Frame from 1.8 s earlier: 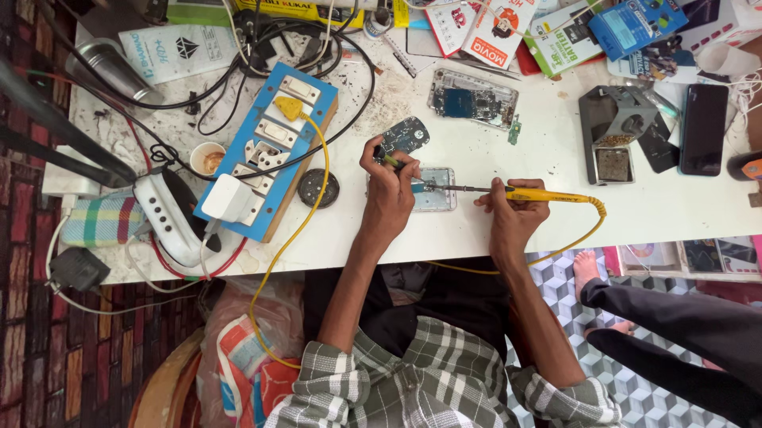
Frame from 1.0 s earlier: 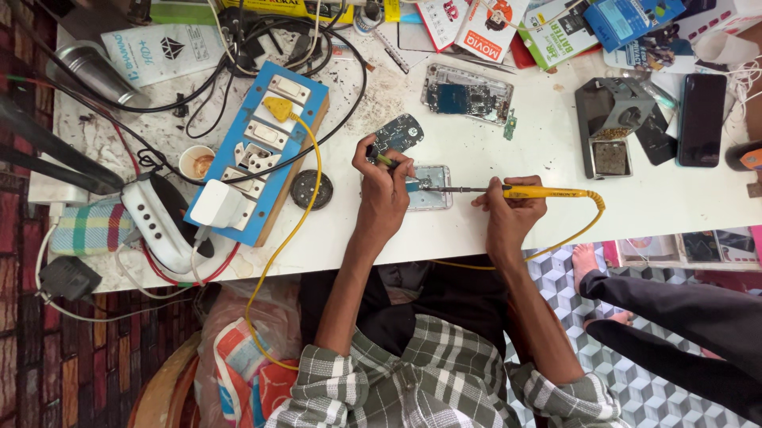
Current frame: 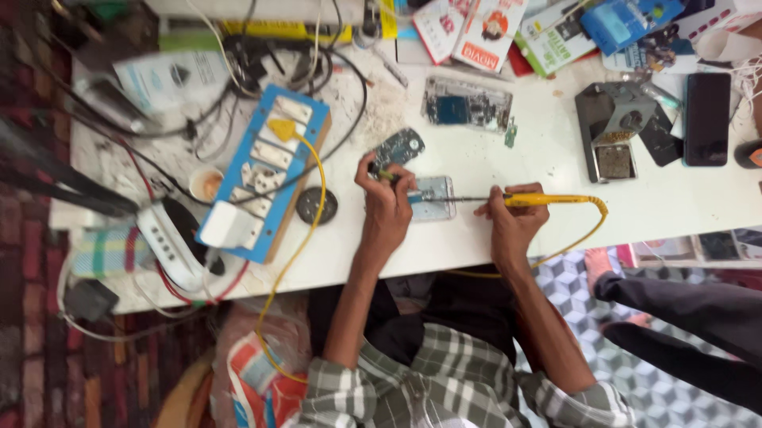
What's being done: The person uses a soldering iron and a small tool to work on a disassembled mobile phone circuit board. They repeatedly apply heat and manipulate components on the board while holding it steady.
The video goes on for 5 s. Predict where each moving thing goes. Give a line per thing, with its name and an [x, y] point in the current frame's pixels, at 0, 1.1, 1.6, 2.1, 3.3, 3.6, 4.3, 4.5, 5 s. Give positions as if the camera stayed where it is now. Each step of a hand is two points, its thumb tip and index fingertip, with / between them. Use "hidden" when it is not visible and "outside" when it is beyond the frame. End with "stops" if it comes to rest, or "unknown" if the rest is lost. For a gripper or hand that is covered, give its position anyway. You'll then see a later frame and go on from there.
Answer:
yellow soldering iron: [514, 200] [519, 194] [519, 188] [518, 191] [538, 193] stops
small green and black screwdriver: [386, 175] [396, 177] [395, 176] [393, 177] [400, 164] [399, 164] [387, 162] [399, 174] [404, 173]
left hand: [403, 179]/[381, 154] [413, 180]/[396, 162] [412, 175]/[395, 164] [411, 179]/[396, 170] [414, 165]/[393, 140] [416, 168]/[397, 142] [409, 165]/[394, 148] [415, 213]/[391, 170] [404, 201]/[394, 167]
right hand: [494, 189]/[507, 192] [495, 183]/[506, 183] [495, 178]/[509, 178] [495, 182]/[506, 181] [517, 181]/[525, 183] [510, 181]/[521, 183] [518, 177]/[524, 185] [520, 174]/[525, 182] [516, 179]/[521, 187]

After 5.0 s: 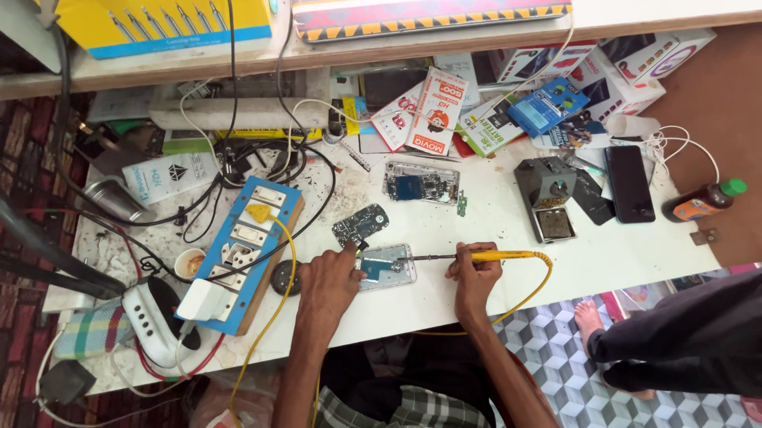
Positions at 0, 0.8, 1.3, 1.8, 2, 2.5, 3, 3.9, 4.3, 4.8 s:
small green and black screwdriver: [361, 247] [351, 239] [345, 233] [349, 233] [348, 235] [351, 235] [352, 236] [349, 237] stops
left hand: [363, 272]/[351, 243] [363, 232]/[348, 206] [355, 229]/[342, 212] [363, 233]/[352, 216] [362, 233]/[350, 216] [362, 235]/[354, 218] [364, 238]/[353, 219] [360, 240]/[348, 221] stops

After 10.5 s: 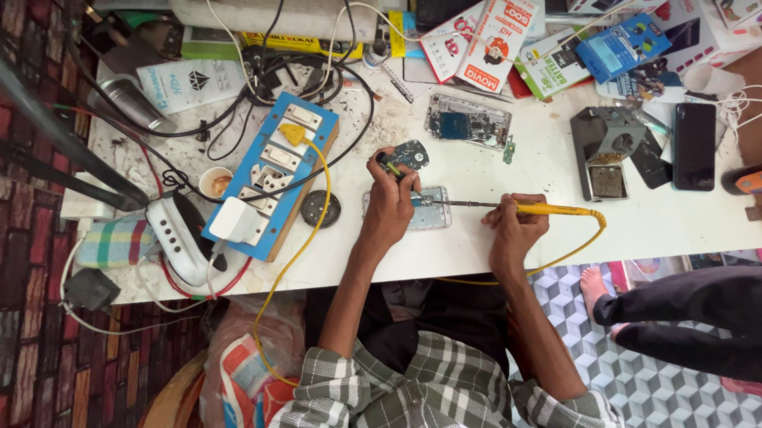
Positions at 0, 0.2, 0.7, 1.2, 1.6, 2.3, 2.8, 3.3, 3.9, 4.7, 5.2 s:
yellow soldering iron: [525, 208] [524, 209] [523, 209] [524, 208] [534, 198] [541, 192] [554, 202] [538, 215] stops
right hand: [508, 193]/[513, 198] [504, 193]/[508, 199] [504, 195]/[511, 200] [504, 197]/[513, 199] [518, 185]/[525, 186] [526, 189]/[530, 184] [539, 187]/[535, 191] [521, 198]/[515, 208] stops

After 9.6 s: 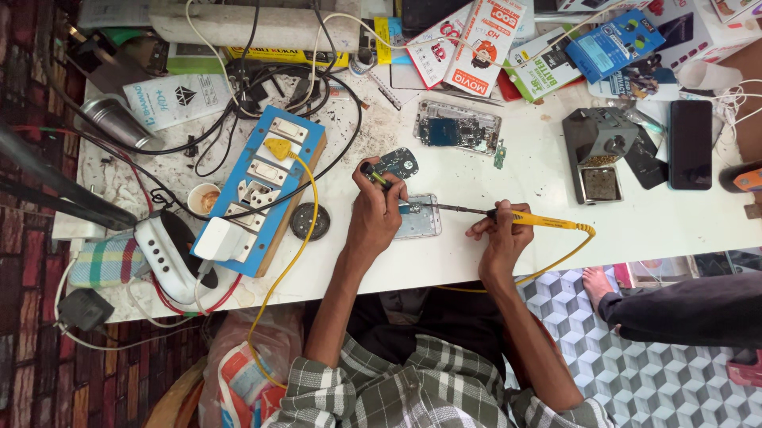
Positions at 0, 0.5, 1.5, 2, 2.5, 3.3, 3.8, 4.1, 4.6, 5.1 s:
yellow soldering iron: [522, 218] [523, 216] [535, 218] [539, 218] [526, 223] [509, 219] [511, 217] [518, 218] [542, 218] [541, 216]
small green and black screwdriver: [377, 177] [378, 175] [383, 177] [384, 171] [384, 172] [381, 172] [380, 171] [378, 175] [351, 181] hidden
left hand: [396, 185]/[378, 162] [396, 184]/[378, 160] [396, 187]/[383, 159] [390, 186]/[389, 154] [395, 181]/[392, 157] [393, 182]/[387, 158] [393, 180]/[385, 157] [394, 185]/[373, 159] [369, 176]/[358, 163] [406, 241]/[366, 197]
right hand: [506, 202]/[498, 211] [507, 200]/[500, 211] [527, 200]/[512, 210] [526, 201]/[520, 208] [511, 205]/[505, 214] [493, 203]/[493, 213] [495, 202]/[493, 211] [505, 200]/[501, 209] [533, 197]/[526, 207] [529, 196]/[523, 206]

